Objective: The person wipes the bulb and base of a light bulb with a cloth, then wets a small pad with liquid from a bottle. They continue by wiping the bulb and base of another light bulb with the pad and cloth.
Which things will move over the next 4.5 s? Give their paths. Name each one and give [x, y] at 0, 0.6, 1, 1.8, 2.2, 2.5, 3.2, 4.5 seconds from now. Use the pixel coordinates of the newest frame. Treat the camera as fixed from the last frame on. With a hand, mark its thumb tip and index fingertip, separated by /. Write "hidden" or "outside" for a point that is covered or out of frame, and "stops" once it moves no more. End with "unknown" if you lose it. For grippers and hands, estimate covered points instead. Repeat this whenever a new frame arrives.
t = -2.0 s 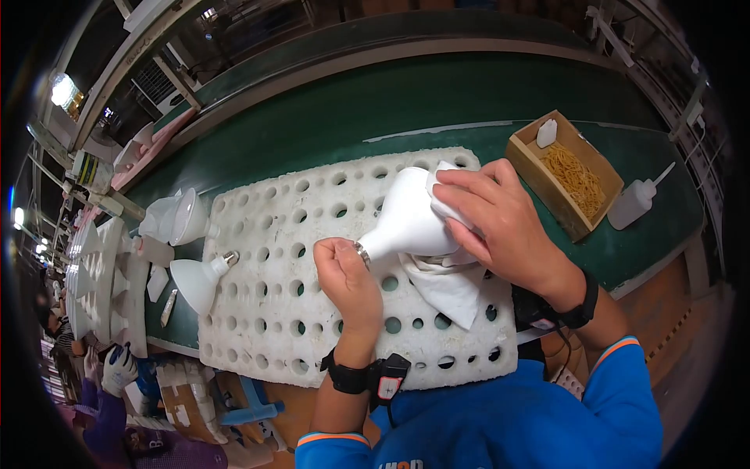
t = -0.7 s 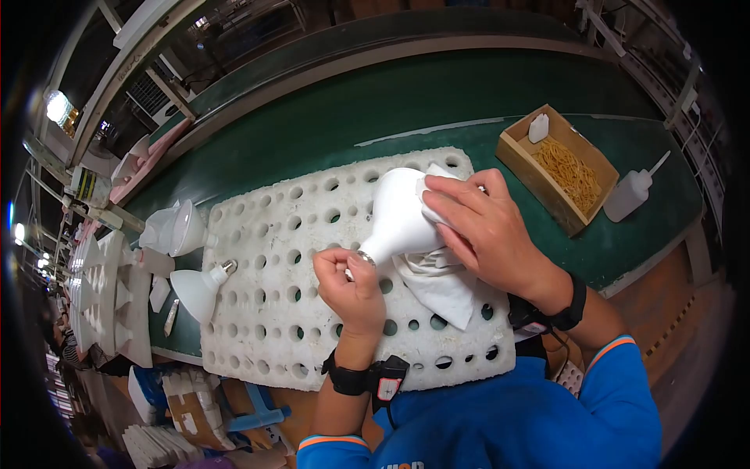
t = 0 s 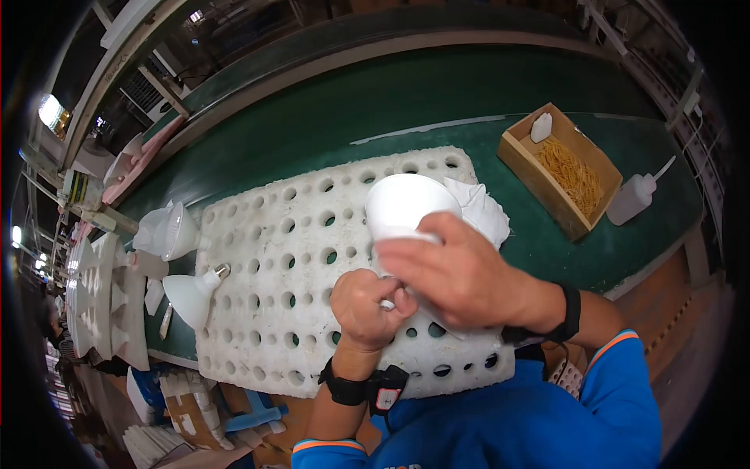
white flood light bulb: [408, 212] [391, 209] [406, 207] [400, 219] [387, 216] [381, 214] hidden [440, 263]
white cloth: [475, 218] [475, 218] [475, 218] [475, 218] [475, 218] [475, 218] [367, 213] [412, 201]
small white sponge pad: [404, 238] [391, 240] [395, 235] [481, 164] [514, 152] [534, 154] [564, 158] [564, 158]
left hand: [404, 280]/[389, 281] [373, 272]/[351, 272] [404, 282]/[381, 283] [366, 268]/[346, 274] [337, 262]/[327, 267] [323, 256]/[318, 261] [345, 263]/[336, 268] [387, 278]/[372, 276]
right hand: [417, 281]/[395, 262] [422, 263]/[403, 241] [428, 273]/[398, 260] [491, 193]/[475, 167] [520, 174]/[510, 156] [536, 196]/[531, 160] [393, 281]/[365, 265] [447, 199]/[428, 176]

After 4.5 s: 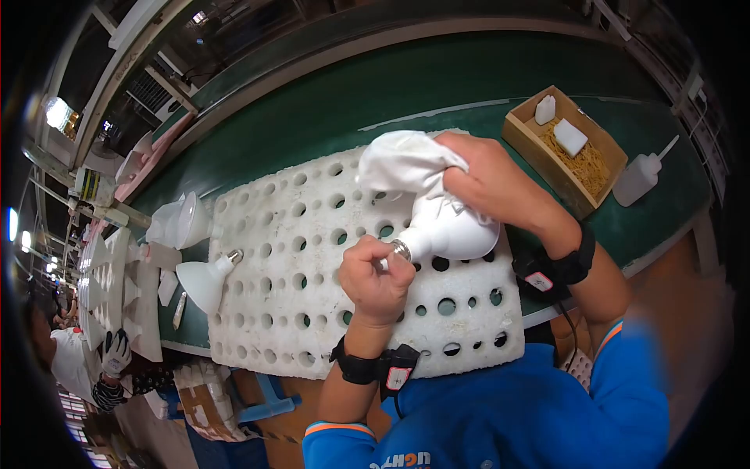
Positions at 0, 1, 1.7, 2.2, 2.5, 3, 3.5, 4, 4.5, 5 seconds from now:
white flood light bulb: [445, 234] [409, 200] [382, 192] [368, 199] [369, 199] [370, 199] [375, 160] [385, 192] stops
white cloth: [416, 174] [436, 119] [432, 127] [371, 147] [372, 147] [372, 147] [336, 214] [432, 135] [419, 160] [446, 190]
left hand: [394, 250]/[379, 249] [387, 248]/[367, 237] [326, 233]/[329, 238] [348, 233]/[342, 238] [353, 233]/[345, 239] [354, 234]/[347, 239] [339, 228]/[336, 233] [351, 237]/[345, 241] [332, 233]/[333, 241] [331, 233]/[330, 237]
right hand: [450, 173]/[432, 153] [468, 178]/[457, 122] [465, 135]/[453, 112] [393, 204]/[391, 132] [392, 209]/[391, 135] [395, 204]/[391, 135] [378, 225]/[357, 204] [449, 147]/[447, 140] [424, 154]/[425, 148] [457, 195]/[442, 158]

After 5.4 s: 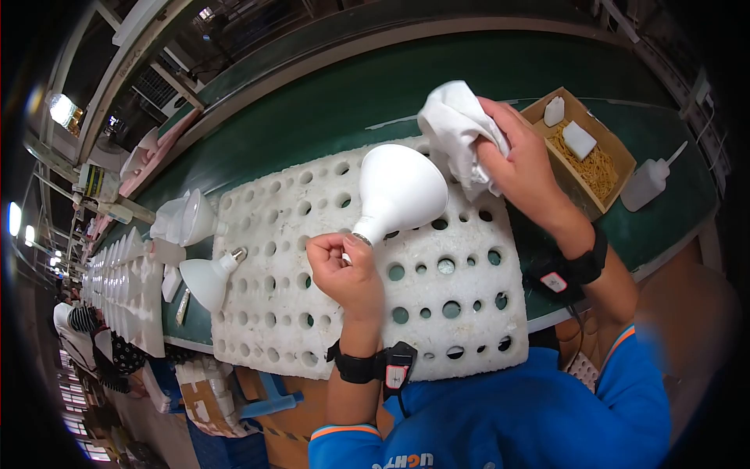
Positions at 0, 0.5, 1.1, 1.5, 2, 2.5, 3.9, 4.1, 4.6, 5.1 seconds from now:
white cloth: [461, 132] [445, 155] [446, 171] [448, 171] [459, 201] [458, 150] stops
small white sponge pad: [578, 141] [578, 141] [578, 141] [578, 141] [578, 141] [578, 139] [437, 159] [414, 181] [413, 186] [439, 150]
left hand: [346, 235]/[346, 240] [350, 235]/[349, 244] [351, 236]/[347, 244] [355, 236]/[351, 244] [346, 235]/[345, 244] [350, 238]/[346, 241] [367, 231]/[354, 239] [372, 231]/[362, 242] [366, 235]/[358, 245] [374, 240]/[364, 245]
right hand: [483, 154]/[468, 118] [478, 150]/[456, 110] [429, 193]/[421, 155] [431, 189]/[423, 160] [454, 184]/[441, 157] [589, 138]/[590, 135] [442, 185]/[434, 158] [423, 199]/[412, 183] [421, 210]/[408, 198] [442, 162]/[432, 149]

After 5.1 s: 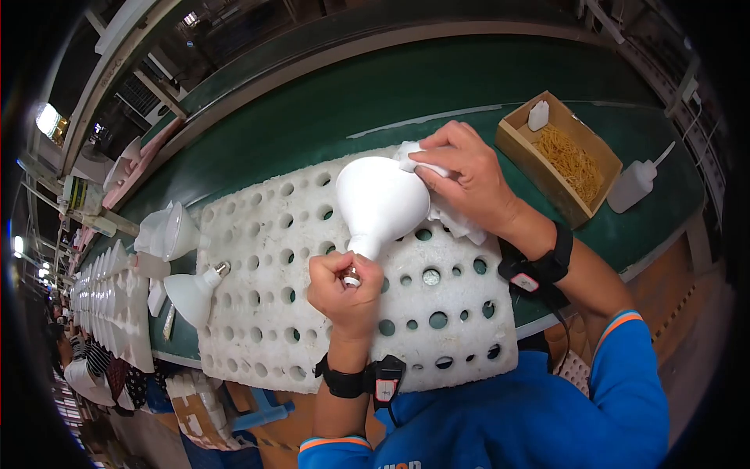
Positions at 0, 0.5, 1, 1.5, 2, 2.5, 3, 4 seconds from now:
white flood light bulb: [380, 204] [376, 206] [384, 203] [382, 205] [380, 204] [418, 221] [400, 216] [423, 238]
white cloth: [451, 211] [451, 211] [451, 211] [414, 122] [406, 148] [455, 135] [401, 141] [383, 178]
small white sponge pad: [422, 163] [391, 198] [563, 125] stops
left hand: [357, 254]/[347, 261] [390, 263]/[376, 264] [345, 252]/[335, 252] [332, 248]/[326, 250] [342, 255]/[334, 254] [369, 260]/[350, 253] [369, 259]/[353, 263] [360, 255]/[353, 258]
right hand: [425, 173]/[415, 161] [402, 236]/[388, 233] [524, 157]/[515, 110] [446, 158]/[425, 113] [420, 163]/[409, 164] [475, 159]/[460, 142] [426, 161]/[416, 152] [409, 177]/[400, 174]

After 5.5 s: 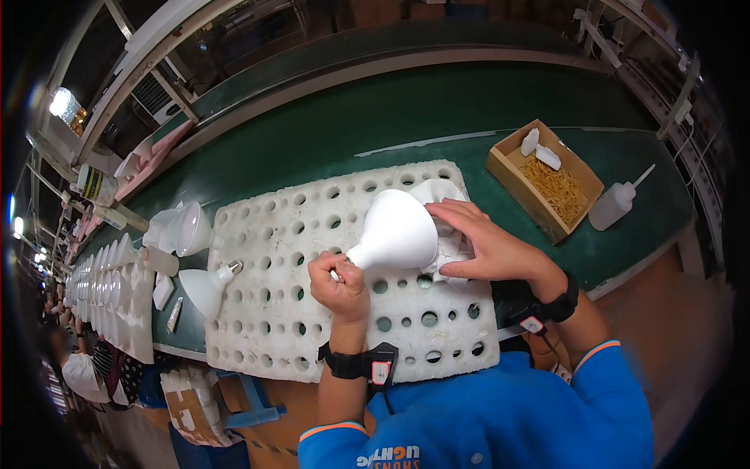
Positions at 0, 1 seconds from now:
left hand: [340, 259]/[337, 260] [361, 274]/[355, 271]
right hand: [448, 259]/[431, 207] [543, 153]/[539, 141]

